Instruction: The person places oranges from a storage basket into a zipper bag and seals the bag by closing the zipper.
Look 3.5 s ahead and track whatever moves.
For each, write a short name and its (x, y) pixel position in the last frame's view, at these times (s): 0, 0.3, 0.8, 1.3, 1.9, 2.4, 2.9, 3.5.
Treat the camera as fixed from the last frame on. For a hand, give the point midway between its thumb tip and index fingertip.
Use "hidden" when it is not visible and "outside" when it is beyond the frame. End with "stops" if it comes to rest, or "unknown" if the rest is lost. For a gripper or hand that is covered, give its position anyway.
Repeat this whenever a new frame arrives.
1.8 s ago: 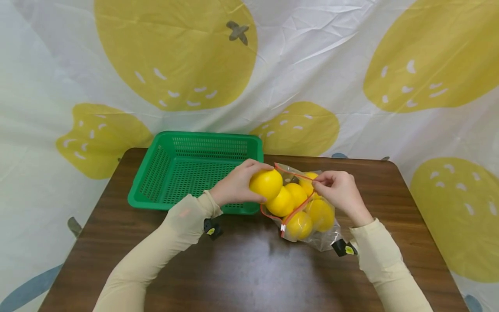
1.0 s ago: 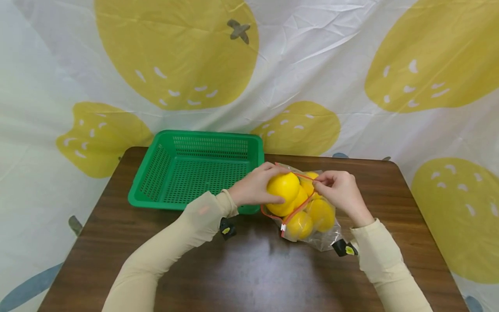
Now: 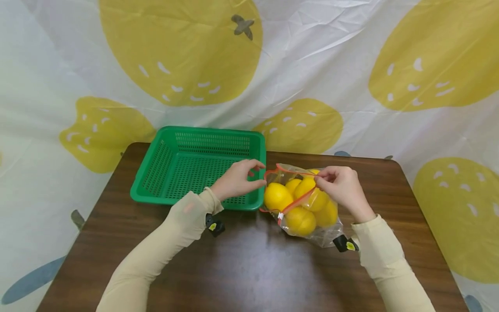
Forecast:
clear zipper bag with red seal: (305, 205) (305, 205) (305, 205) (305, 205) (302, 203) (305, 203) (306, 201) (317, 187)
left hand: (269, 174) (272, 167) (281, 166) (282, 167) (282, 164) (281, 162) (284, 161) (285, 152)
right hand: (315, 178) (315, 179) (315, 179) (314, 179) (307, 191) (278, 226) (289, 220) (335, 203)

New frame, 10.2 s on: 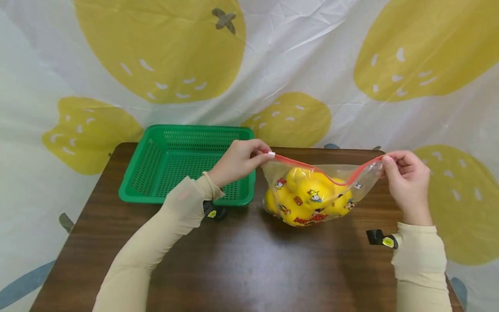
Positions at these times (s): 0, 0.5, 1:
clear zipper bag with red seal: hidden (311, 202) (304, 194)

